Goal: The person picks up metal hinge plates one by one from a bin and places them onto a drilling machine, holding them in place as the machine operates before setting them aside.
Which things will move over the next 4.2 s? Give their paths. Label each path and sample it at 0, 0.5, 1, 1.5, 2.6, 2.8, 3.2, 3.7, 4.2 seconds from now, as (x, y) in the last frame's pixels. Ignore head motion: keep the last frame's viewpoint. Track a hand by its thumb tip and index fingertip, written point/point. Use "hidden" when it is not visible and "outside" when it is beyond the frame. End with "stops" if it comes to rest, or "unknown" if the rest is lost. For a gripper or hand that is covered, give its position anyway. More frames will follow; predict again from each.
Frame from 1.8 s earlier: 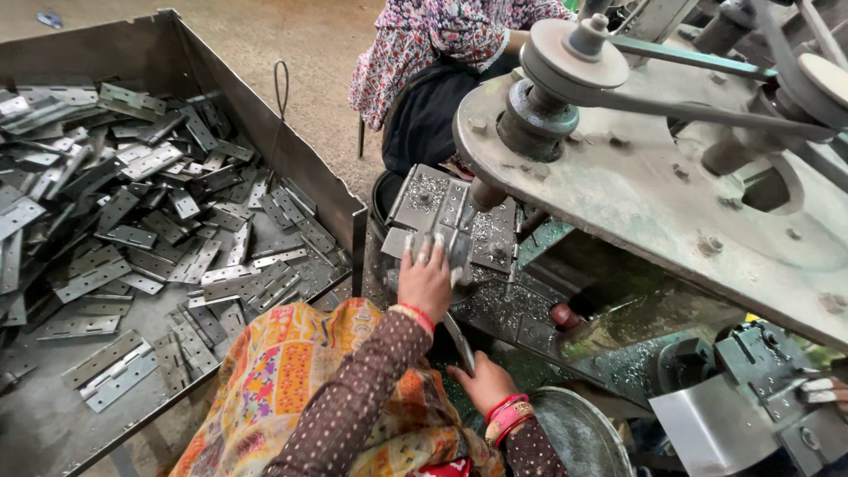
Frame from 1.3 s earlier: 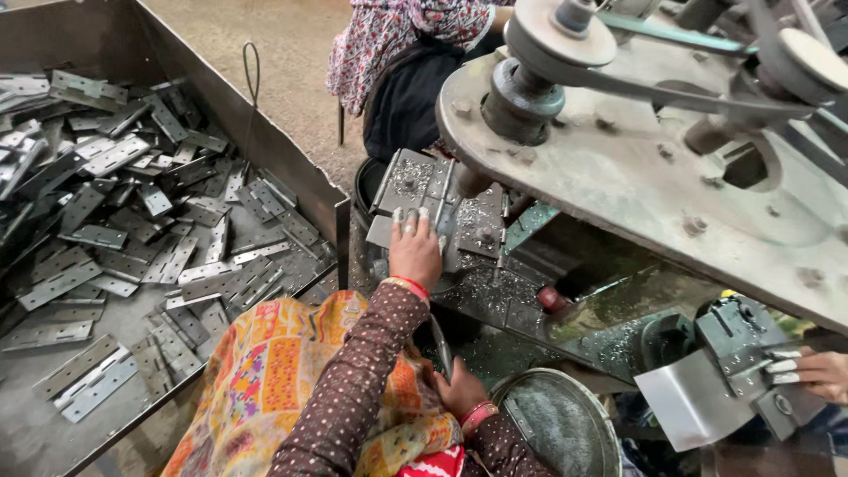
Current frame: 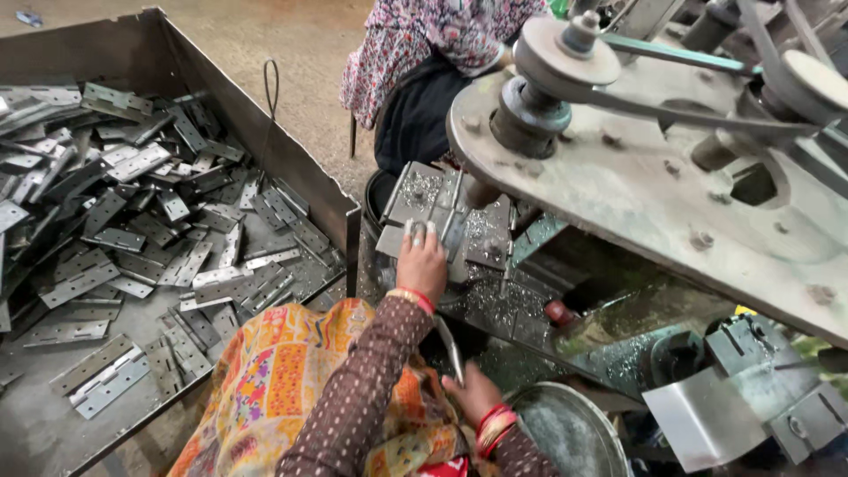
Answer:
steel hinge plate: (450, 223) (450, 220) (448, 216) (449, 203) (442, 253) (449, 246) (449, 235) (451, 233) (451, 224)
bent metal lever handle: (452, 351) (447, 358) (446, 364) (443, 364) (456, 353) (458, 348) (450, 361) (448, 363) (441, 366)
left hand: (439, 252)/(434, 237) (439, 249)/(436, 238) (439, 248)/(437, 240) (441, 237)/(440, 231) (432, 276)/(428, 245) (444, 274)/(442, 249) (445, 257)/(439, 238) (441, 257)/(438, 244) (445, 250)/(441, 238)

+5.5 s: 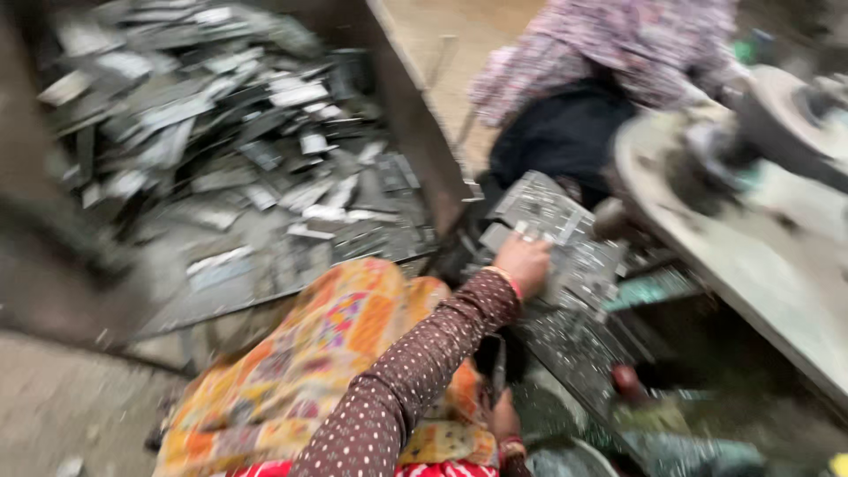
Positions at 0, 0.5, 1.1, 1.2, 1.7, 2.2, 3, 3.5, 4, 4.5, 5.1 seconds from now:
steel hinge plate: (326, 216) (300, 188) (310, 197) (302, 206) (505, 211) (556, 260) (558, 257) (560, 256) (553, 255) (559, 251) (562, 243)
bent metal lever handle: (500, 371) (521, 367) (523, 367) (520, 370) (511, 367) (517, 366) (498, 375) (505, 368) stops
left hand: (543, 269)/(539, 266) (327, 208)/(330, 199) (323, 213)/(325, 206) (318, 219)/(322, 210) (490, 252)/(496, 234) (543, 294)/(544, 271) (538, 282)/(540, 263) (538, 278)/(538, 268) (536, 276)/(532, 265) (537, 277)/(537, 261) (539, 269)/(539, 260)
right hand: (479, 386)/(492, 388) (495, 379)/(508, 388) (502, 383)/(514, 389) (499, 384)/(512, 389) (495, 387)/(513, 396) (497, 385)/(519, 395) (487, 390)/(508, 387) (491, 390)/(506, 397) (489, 389)/(505, 396) (482, 388)/(499, 387) (483, 390)/(498, 390)

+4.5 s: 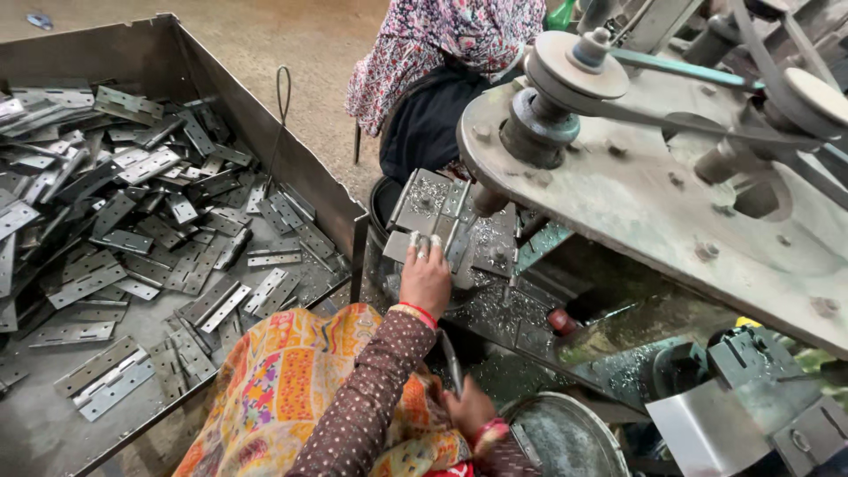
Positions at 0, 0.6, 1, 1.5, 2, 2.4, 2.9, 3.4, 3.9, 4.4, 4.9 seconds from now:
steel hinge plate: (452, 235) (453, 226) (452, 224) (455, 216) (459, 277) (456, 238) (459, 254) (455, 237) (456, 235) (455, 221) (452, 214)
bent metal lever handle: (452, 364) (452, 359) (448, 372) (443, 375) (462, 360) (459, 357) (464, 350) (448, 368) stops
left hand: (442, 265)/(437, 251) (443, 257)/(441, 249) (445, 254)/(443, 244) (450, 243)/(446, 237) (457, 300)/(455, 281) (470, 262)/(467, 259) (454, 286)/(448, 263) (445, 266)/(442, 247) (444, 263)/(442, 248) (446, 254)/(444, 239) (446, 247)/(445, 239)
right hand: (442, 385)/(458, 377) (443, 386)/(459, 380) (437, 395)/(454, 386) (436, 393)/(453, 385) (451, 382)/(469, 382) (451, 384)/(467, 385) (451, 375)/(475, 376) (443, 391)/(458, 382) stops

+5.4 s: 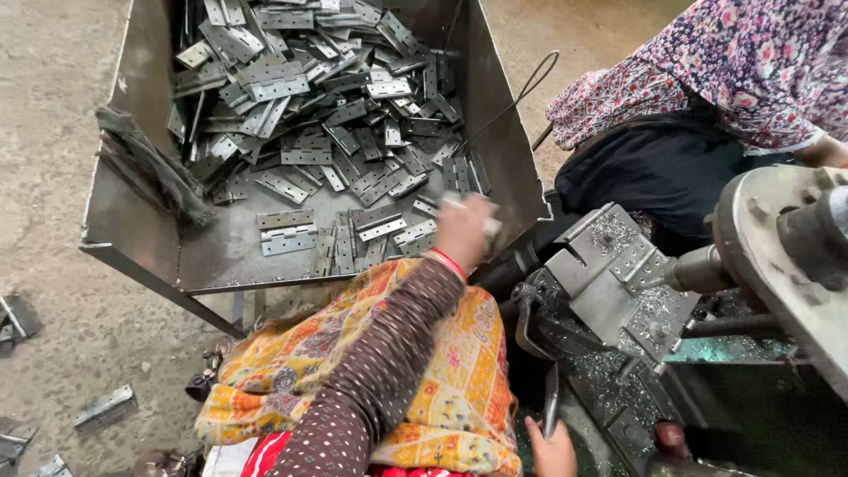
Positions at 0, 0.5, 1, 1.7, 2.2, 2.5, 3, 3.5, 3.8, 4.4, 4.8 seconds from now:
steel hinge plate: (379, 223) (375, 220) (602, 266) (611, 310) (619, 300) (629, 285) (633, 281) (633, 281) (640, 280) (642, 265) (642, 270)
bent metal lever handle: (551, 397) (548, 397) (539, 396) (550, 395) (519, 404) (533, 391) (537, 393) (535, 394) (520, 400) (530, 396) (523, 400)
left hand: (482, 233)/(487, 226) (379, 227)/(379, 225) (562, 279)/(581, 257) (580, 326)/(581, 306) (588, 318)/(593, 298) (596, 308)/(597, 297) (598, 302)/(600, 294) (598, 302)/(598, 294) (600, 301)/(601, 295) (610, 290)/(608, 283) (612, 292)/(610, 288)
right hand: (524, 418)/(535, 428) (525, 416)/(537, 425) (518, 417)/(531, 427) (527, 411)/(549, 427) (499, 414)/(526, 415) (513, 416)/(531, 423) (513, 418)/(531, 432) (511, 418)/(528, 429) (501, 411)/(522, 412) (508, 413)/(522, 420) (507, 414)/(526, 420)

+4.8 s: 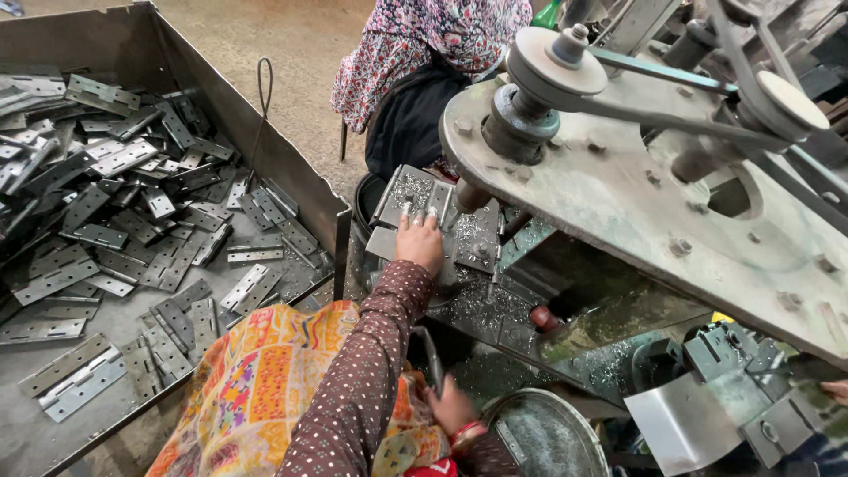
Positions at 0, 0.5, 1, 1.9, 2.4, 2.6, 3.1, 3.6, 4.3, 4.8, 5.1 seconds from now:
steel hinge plate: (441, 205) (437, 229) (441, 228) (435, 235) (432, 231) (437, 230) (440, 219) (438, 215) (436, 205) (442, 201) (442, 201)
bent metal lever handle: (433, 362) (441, 350) (441, 347) (439, 354) (436, 357) (432, 363) (431, 360) (434, 358) (434, 361) (454, 339) (459, 340)
left hand: (435, 235)/(434, 231) (436, 266)/(432, 258) (445, 249)/(445, 243) (431, 258)/(427, 244) (430, 257)/(423, 239) (427, 259)/(421, 238) (432, 247)/(429, 231) (432, 243)/(428, 233) (438, 242)/(436, 238) (245, 256)/(245, 251) (181, 308)/(158, 284)
right hand: (426, 383)/(445, 376) (434, 378)/(451, 380) (433, 372)/(449, 375) (430, 377)/(451, 373) (428, 379)/(446, 376) (421, 383)/(440, 375) (425, 382)/(440, 376) (427, 386)/(447, 376) (423, 386)/(441, 386) (446, 368)/(460, 369) (450, 369)/(462, 372)

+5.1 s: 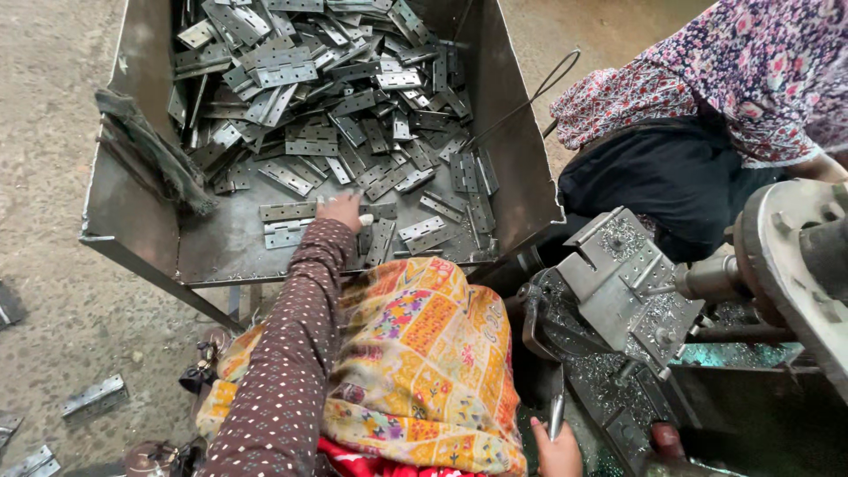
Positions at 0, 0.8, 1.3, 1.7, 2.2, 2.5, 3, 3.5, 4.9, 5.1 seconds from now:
steel hinge plate: (327, 249) (327, 249) (327, 249) (333, 246) (367, 229) (566, 237) (625, 338) (635, 310) (649, 288) (655, 277)
bent metal lever handle: (556, 400) (556, 394) (554, 398) (553, 399) (552, 397) (544, 392) (546, 402) (513, 404) (529, 402) (518, 404)
left hand: (364, 220)/(360, 191) (340, 217)/(334, 205) (348, 234)/(335, 197) (328, 257)/(322, 226) (347, 243)/(347, 232) (517, 252)/(527, 241) (587, 351)/(595, 324) (600, 317)/(604, 302) (602, 307)/(603, 302) (612, 299)/(615, 293)
right hand: (532, 419)/(540, 430) (533, 414)/(541, 424) (532, 416)/(541, 427) (530, 418)/(539, 429) (530, 415)/(543, 431) (523, 412)/(538, 426) (522, 415)/(543, 433) (499, 418)/(519, 422) stops

